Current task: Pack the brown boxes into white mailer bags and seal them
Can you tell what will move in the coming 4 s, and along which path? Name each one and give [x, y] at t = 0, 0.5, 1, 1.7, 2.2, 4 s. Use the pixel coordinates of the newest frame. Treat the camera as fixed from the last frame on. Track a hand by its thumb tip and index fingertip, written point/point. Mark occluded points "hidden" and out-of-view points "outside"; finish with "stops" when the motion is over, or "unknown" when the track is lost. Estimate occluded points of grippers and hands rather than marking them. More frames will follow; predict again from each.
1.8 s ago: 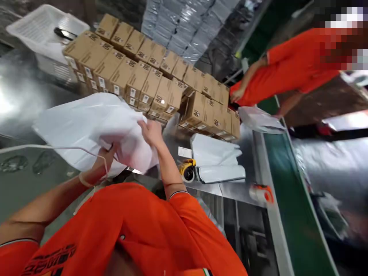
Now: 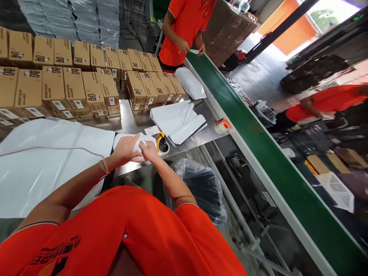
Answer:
left hand: [144, 152]/[138, 141] [139, 144]/[132, 152] [138, 149]/[134, 146] [138, 145]/[131, 149] [138, 140]/[141, 136] [146, 133]/[150, 129]

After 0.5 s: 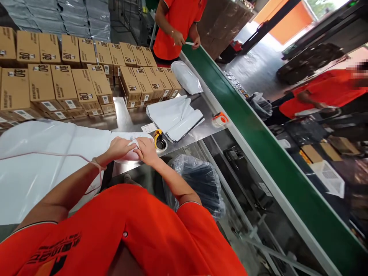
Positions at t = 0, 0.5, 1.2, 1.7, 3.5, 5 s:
yellow tape dispenser: [160, 141] [160, 141] [160, 141] [160, 141] [154, 145] [152, 144]
left hand: [136, 143]/[129, 151] [135, 148]/[131, 145] [134, 144]/[128, 149] [134, 139]/[138, 135] [143, 131]/[147, 127] [124, 128]/[126, 118]
right hand: [132, 149]/[134, 144] [134, 142]/[138, 151] [132, 147]/[137, 151] [133, 145]/[140, 137] [160, 154]/[160, 153] [158, 146]/[159, 149]

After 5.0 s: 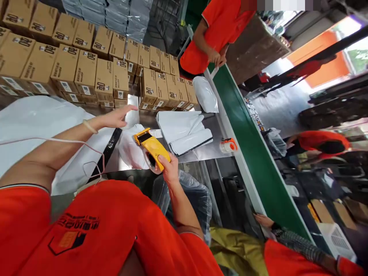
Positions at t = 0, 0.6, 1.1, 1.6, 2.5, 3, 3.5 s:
white mailer bag: [132, 144] [141, 147] [143, 148] [138, 151] [140, 147] [145, 140] [138, 144]
yellow tape dispenser: [152, 150] [163, 188] [156, 169] [149, 149] [163, 183] [172, 160] [166, 154]
left hand: [129, 126]/[134, 117] [127, 148]/[148, 134] [139, 152]/[155, 146] [128, 145]/[142, 121] [142, 175]/[160, 163] [140, 138]/[145, 116] [134, 144]/[147, 134]
right hand: [157, 155]/[158, 158] [162, 197]/[164, 200] unknown

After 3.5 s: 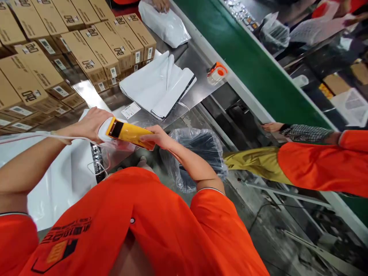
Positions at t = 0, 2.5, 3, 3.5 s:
white mailer bag: [112, 136] [113, 140] [115, 141] [119, 140]
yellow tape dispenser: [130, 134] [124, 152] [139, 158] [136, 153]
left hand: [107, 139]/[115, 121] [107, 135]/[112, 142] [103, 123]/[99, 126] [104, 127]/[104, 126]
right hand: [138, 139]/[142, 141] [128, 157]/[139, 159] [138, 163]/[148, 165] [137, 155]/[145, 158]

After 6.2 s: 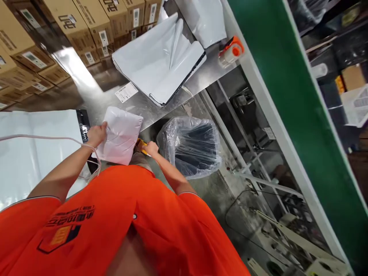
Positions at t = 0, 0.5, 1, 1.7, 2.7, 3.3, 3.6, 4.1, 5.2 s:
white mailer bag: [120, 136] [119, 135] [118, 135] [113, 121] [105, 114] [104, 120] [106, 121] [106, 115] [125, 109]
yellow tape dispenser: [143, 147] [137, 153] [139, 149] [135, 141] [129, 124] [153, 127] [132, 115] [128, 137] [133, 138]
right hand: [142, 149]/[146, 152] [132, 145]/[134, 149] [136, 147]/[139, 144] [130, 143]/[135, 141] [122, 131]/[131, 132] [148, 132]/[152, 137] [125, 126]/[134, 126] [120, 145]/[130, 146] [130, 136]/[135, 143]

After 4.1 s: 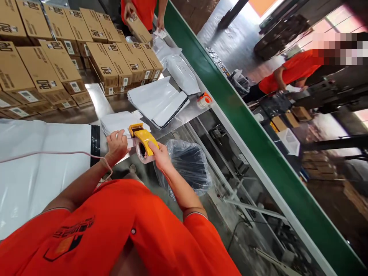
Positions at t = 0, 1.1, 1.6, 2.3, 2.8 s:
white mailer bag: [121, 127] [138, 124] [117, 110] [113, 135] [118, 132]
yellow tape dispenser: [144, 143] [141, 148] [153, 137] [147, 136] [147, 136]
left hand: [129, 148]/[126, 141] [139, 135]/[131, 112] [115, 113]/[99, 98] [117, 158]/[121, 152] [104, 146]/[105, 140]
right hand: [146, 143]/[146, 149] [142, 145]/[144, 151] [150, 141]/[152, 143] [139, 120]/[133, 119] [140, 120]/[138, 121]

